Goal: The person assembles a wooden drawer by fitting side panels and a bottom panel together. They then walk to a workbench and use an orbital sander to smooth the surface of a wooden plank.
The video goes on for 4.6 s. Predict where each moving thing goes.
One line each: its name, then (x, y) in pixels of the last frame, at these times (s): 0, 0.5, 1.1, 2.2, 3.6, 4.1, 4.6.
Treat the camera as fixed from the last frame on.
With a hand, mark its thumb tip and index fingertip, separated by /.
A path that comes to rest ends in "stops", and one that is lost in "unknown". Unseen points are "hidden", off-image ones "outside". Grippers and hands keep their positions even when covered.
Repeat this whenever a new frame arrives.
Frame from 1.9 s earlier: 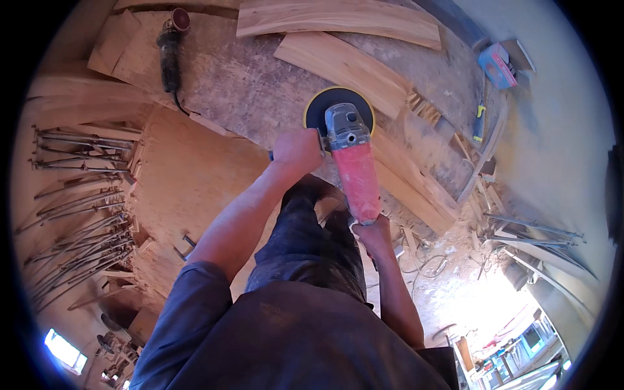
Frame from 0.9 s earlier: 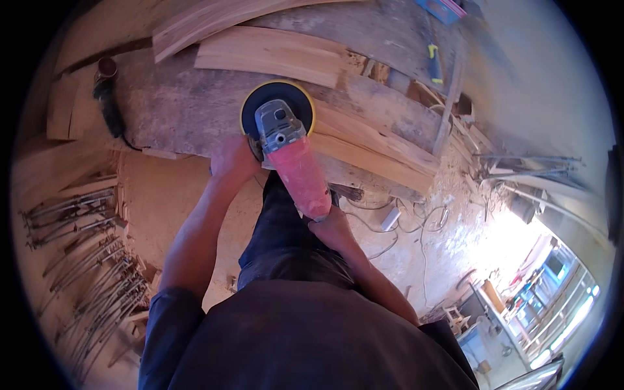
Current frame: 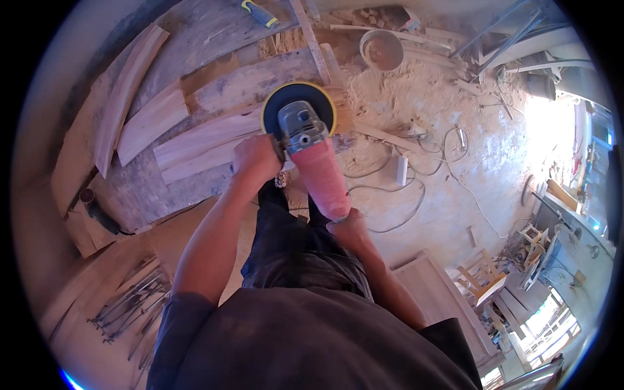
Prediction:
red disc sander with black and yellow pad: (309, 146) (301, 160) (312, 148) (245, 155) (193, 173) (192, 175) (222, 166)
left hand: (275, 155)/(270, 150) (278, 171)/(270, 162) (281, 155)/(276, 151) (214, 176)/(213, 174) (177, 200)/(177, 197) (177, 203)/(177, 200) (198, 190)/(198, 187)
right hand: (330, 222)/(335, 214) (336, 227)/(336, 217) (335, 222)/(337, 211) (291, 222)/(297, 215) (248, 224)/(257, 213) (248, 224)/(254, 215) (273, 224)/(278, 213)

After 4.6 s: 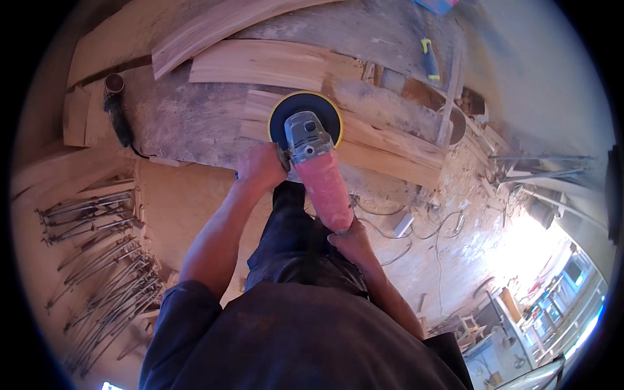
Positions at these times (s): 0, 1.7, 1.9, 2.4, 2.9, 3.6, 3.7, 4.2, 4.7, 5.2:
red disc sander with black and yellow pad: (314, 157) (203, 240) (200, 245) (216, 261) (225, 237) (224, 240) (224, 241) (223, 241) (227, 241) (223, 248)
wide wooden plank with dark grain streaks: (349, 139) (462, 98) (477, 112) (461, 98) (544, 248) (338, 137) (332, 137) (332, 143) (327, 149) (333, 151)
left hand: (278, 166)/(275, 161) (188, 265)/(188, 264) (189, 274)/(189, 272) (209, 287)/(209, 281) (213, 265)/(216, 257) (218, 271)/(219, 265) (219, 272)/(220, 266) (217, 273)/(219, 265) (222, 273)/(222, 268) (220, 277)/(221, 273)
right hand: (332, 236)/(335, 225) (448, 99)/(459, 108) (423, 100)/(447, 101) (467, 120)/(473, 118) (599, 245)/(604, 230) (432, 175)/(442, 161) (407, 175)/(421, 155) (334, 158)/(323, 124) (334, 164)/(323, 131) (322, 78)/(329, 75)

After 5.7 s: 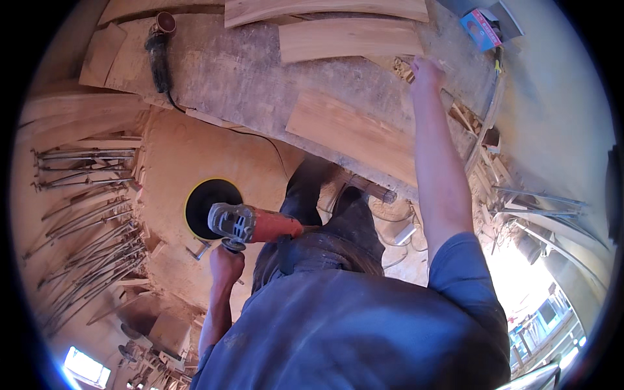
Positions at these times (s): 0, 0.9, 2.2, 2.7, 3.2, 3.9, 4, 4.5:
red disc sander with black and yellow pad: (244, 221) (371, 182) (338, 147) (406, 193) (426, 198) (330, 138) (345, 145) (353, 152)
left hand: (237, 253)/(236, 249) (333, 201)/(328, 197) (315, 151)/(304, 143) (392, 192)/(386, 183) (408, 195)/(406, 188) (294, 145)/(292, 142) (303, 149)/(302, 146) (326, 154)/(319, 147)
right hand: (414, 60)/(416, 58) (380, 246)/(388, 235) (355, 214)/(359, 206) (394, 250)/(395, 247) (398, 254)/(399, 258) (344, 212)/(352, 206) (349, 218)/(356, 213) (356, 223)/(358, 215)

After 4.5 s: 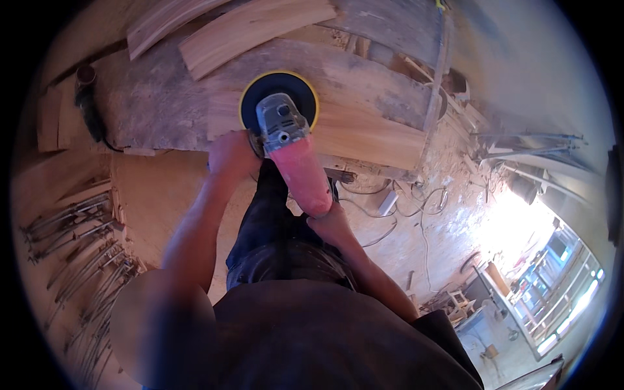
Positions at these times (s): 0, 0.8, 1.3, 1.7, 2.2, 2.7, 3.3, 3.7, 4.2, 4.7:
red disc sander with black and yellow pad: (289, 139) (405, 181) (408, 172) (341, 173) (400, 194) (393, 174) (393, 158) (295, 133) (289, 144) (375, 167)
left hand: (256, 153)/(248, 146) (386, 175)/(381, 171) (387, 163)/(382, 159) (325, 183)/(318, 173) (382, 193)/(377, 187) (377, 177)/(369, 168) (364, 155)/(361, 151) (257, 149)/(252, 143) (255, 167)/(248, 163) (344, 173)/(341, 170)
right hand: (312, 214)/(314, 205) (380, 243)/(380, 239) (382, 236)/(382, 232) (363, 238)/(362, 227) (379, 252)/(378, 247) (379, 239)/(378, 234) (375, 226)/(376, 228) (319, 208)/(325, 201) (322, 215)/(329, 203) (369, 236)/(373, 235)

